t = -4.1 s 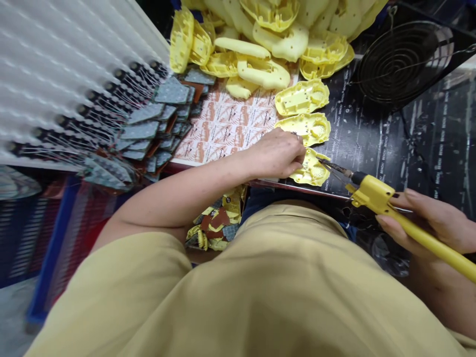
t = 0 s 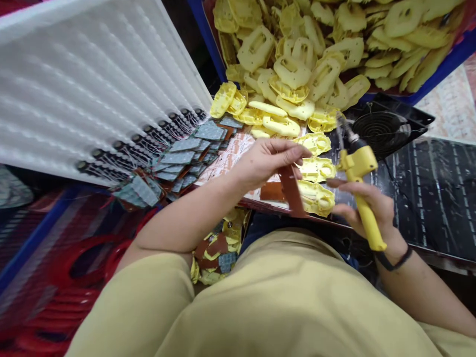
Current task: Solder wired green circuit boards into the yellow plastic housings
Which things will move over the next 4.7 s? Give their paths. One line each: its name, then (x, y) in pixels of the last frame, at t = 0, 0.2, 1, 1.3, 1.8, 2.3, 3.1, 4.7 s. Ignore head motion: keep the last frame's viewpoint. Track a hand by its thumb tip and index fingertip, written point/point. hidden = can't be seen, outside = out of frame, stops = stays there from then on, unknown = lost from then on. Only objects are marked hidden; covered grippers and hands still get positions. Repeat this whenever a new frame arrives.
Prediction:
yellow soldering iron: (358, 183) (345, 155) (407, 205) (377, 208) (386, 207) (385, 210) (383, 214) (389, 207)
yellow plastic housing: (315, 170) (315, 170) (323, 175) stops
wired green and brown circuit board: (292, 189) (265, 181) hidden hidden hidden hidden hidden hidden
left hand: (316, 155)/(311, 162) (303, 165)/(303, 164) (311, 169)/(314, 172) (311, 168)/(313, 172) (311, 169)/(313, 173) (310, 169)/(312, 173) (309, 171)/(313, 171) (311, 174)/(312, 178)
right hand: (327, 199)/(335, 188) (322, 173)/(328, 159) (392, 208)/(420, 182) (364, 208)/(375, 205) (369, 208)/(375, 210) unknown

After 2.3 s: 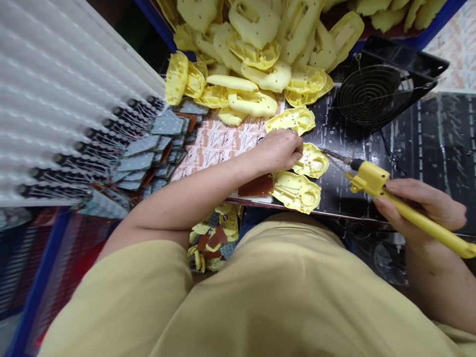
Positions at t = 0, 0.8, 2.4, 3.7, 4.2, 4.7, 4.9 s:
yellow soldering iron: (376, 197) (373, 203) (380, 195) hidden (343, 174) (341, 170) (339, 167)
wired green and brown circuit board: hidden hidden hidden hidden (126, 124) (260, 172) (301, 191)
left hand: (293, 154)/(297, 157) (292, 156)/(298, 156) (294, 160)/(297, 163) (120, 148)/(137, 146) (96, 129)/(112, 129) (240, 163)/(240, 176) (276, 162)/(273, 170)

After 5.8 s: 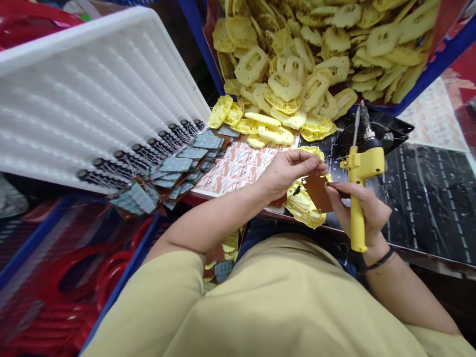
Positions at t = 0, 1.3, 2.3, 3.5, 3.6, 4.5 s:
yellow soldering iron: (358, 183) (357, 167) (354, 191) (369, 188) (366, 185) (368, 181)
wired green and brown circuit board: (318, 190) (279, 177) hidden hidden hidden hidden
left hand: (331, 159)/(320, 164) (306, 161)/(309, 163) (303, 162)/(306, 165) (304, 160)/(307, 161) stops
right hand: (327, 188)/(329, 188) (332, 178)/(334, 166) (341, 195)/(349, 194) (355, 189)/(364, 177) (354, 188)/(366, 168) (352, 184)/(360, 183)

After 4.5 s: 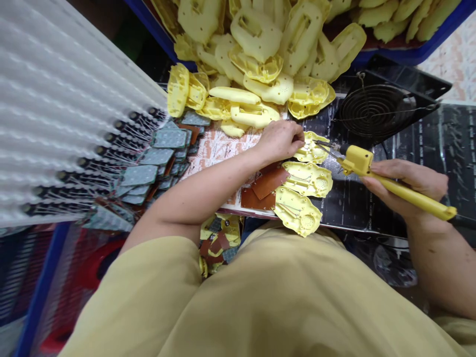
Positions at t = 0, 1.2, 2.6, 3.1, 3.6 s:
yellow soldering iron: (374, 174) (365, 184) hidden hidden (350, 198)
yellow plastic housing: (297, 211) (297, 211) (229, 251) hidden hidden
yellow plastic housing: (306, 178) (306, 178) (248, 227) hidden hidden
wired green and brown circuit board: (257, 199) (257, 199) (202, 214) hidden hidden
wired green and brown circuit board: (269, 182) (268, 186) (193, 223) hidden hidden
left hand: (295, 143)/(300, 144) (279, 175)/(282, 141) (211, 241)/(212, 200) (217, 273)/(209, 262) (223, 283)/(220, 263)
right hand: (354, 179)/(364, 175) (340, 194)/(338, 188) unknown

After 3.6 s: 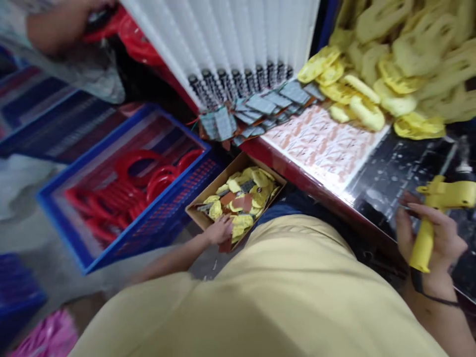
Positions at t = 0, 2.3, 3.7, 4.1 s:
yellow soldering iron: (434, 213) (473, 235) hidden (407, 194)
yellow plastic housing: hidden (388, 150) (378, 172) (378, 172)
yellow plastic housing: hidden (340, 122) (376, 155) (378, 150)
left hand: (228, 235)/(232, 219) (377, 144)/(379, 132) (367, 150)/(377, 144) (364, 161)/(370, 149)
right hand: (394, 209)/(403, 207) (419, 224)/(425, 220) unknown

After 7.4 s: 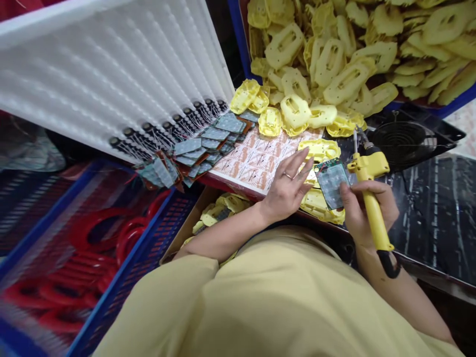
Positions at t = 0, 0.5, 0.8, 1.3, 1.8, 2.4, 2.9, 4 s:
yellow soldering iron: (369, 188) (352, 199) (353, 204) (394, 226) (381, 240) (368, 253) (376, 254) (382, 245)
wired green and brown circuit board: (333, 184) (315, 191) (286, 200) hidden hidden hidden hidden hidden
left hand: (306, 190)/(317, 161) (331, 157)/(322, 169) (316, 192)/(309, 191) (308, 192)/(310, 196) (310, 196)/(311, 199) (310, 195)/(309, 199) stops
right hand: (340, 184)/(348, 192) (323, 205)/(333, 199) (324, 217)/(332, 207) (361, 235)/(363, 221) unknown

